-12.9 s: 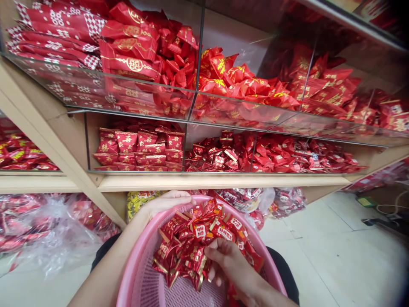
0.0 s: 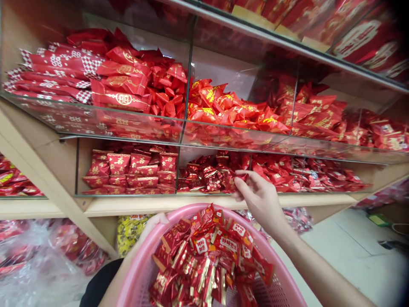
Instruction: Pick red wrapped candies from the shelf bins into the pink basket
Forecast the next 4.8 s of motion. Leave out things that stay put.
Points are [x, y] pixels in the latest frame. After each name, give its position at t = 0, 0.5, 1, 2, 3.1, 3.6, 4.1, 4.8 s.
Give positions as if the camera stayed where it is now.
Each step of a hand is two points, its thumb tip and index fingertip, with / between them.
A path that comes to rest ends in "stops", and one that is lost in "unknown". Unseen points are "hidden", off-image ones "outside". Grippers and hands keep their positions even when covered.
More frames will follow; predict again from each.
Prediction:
pink plastic basket: [211, 266] [207, 274] [204, 280] hidden [215, 283] [214, 286] [218, 292] [214, 299]
red and gold wrapped candy: [233, 182] [221, 215] [219, 228] [195, 228] [202, 241] [203, 243] outside outside
right hand: [236, 178]/[234, 175] [231, 207]/[228, 214] [227, 223]/[228, 235] [201, 215]/[200, 227] [216, 242]/[215, 247] [218, 252]/[216, 253] outside outside

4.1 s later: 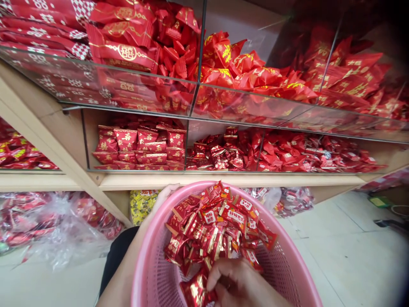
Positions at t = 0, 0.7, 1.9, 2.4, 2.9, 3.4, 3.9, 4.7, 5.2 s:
pink plastic basket: [225, 253] [221, 258] [222, 254] [220, 239] [219, 236] [219, 232] [218, 232] [214, 236] [219, 235]
red and gold wrapped candy: [197, 288] [227, 300] hidden hidden hidden hidden hidden hidden hidden
red and gold wrapped candy: hidden hidden hidden hidden hidden hidden [246, 158] [208, 191] [196, 192]
left hand: [174, 179]/[180, 177] [178, 181]/[190, 183] [175, 178]/[181, 176] [174, 176]/[180, 173] unknown
right hand: [215, 292]/[208, 294] outside/[237, 302] [179, 246]/[174, 259] [164, 227]/[164, 229] [192, 194]/[190, 194] [234, 163]/[235, 163] [250, 145]/[248, 149] [217, 174]/[222, 181] [203, 176]/[208, 182]

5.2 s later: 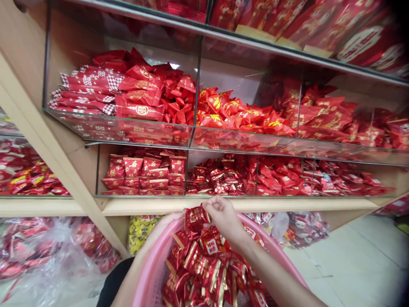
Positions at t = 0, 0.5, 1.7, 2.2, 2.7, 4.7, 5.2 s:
pink plastic basket: [220, 269] hidden [224, 268] [220, 276] [225, 278] [228, 286] [228, 286]
red and gold wrapped candy: [196, 218] [195, 222] [191, 220] [207, 229] [200, 263] hidden hidden
right hand: [203, 202]/[208, 208] [200, 206]/[204, 211] [201, 204]/[203, 213] [221, 212]/[224, 222] [207, 232]/[211, 244] unknown

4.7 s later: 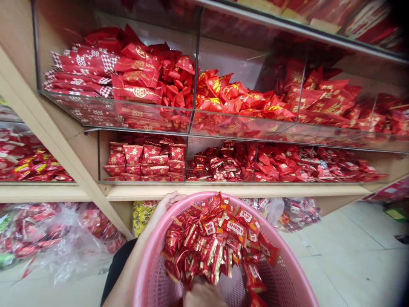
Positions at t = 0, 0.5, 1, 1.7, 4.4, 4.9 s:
pink plastic basket: [225, 259] [225, 259] [225, 258] [216, 252] [221, 256] [220, 251]

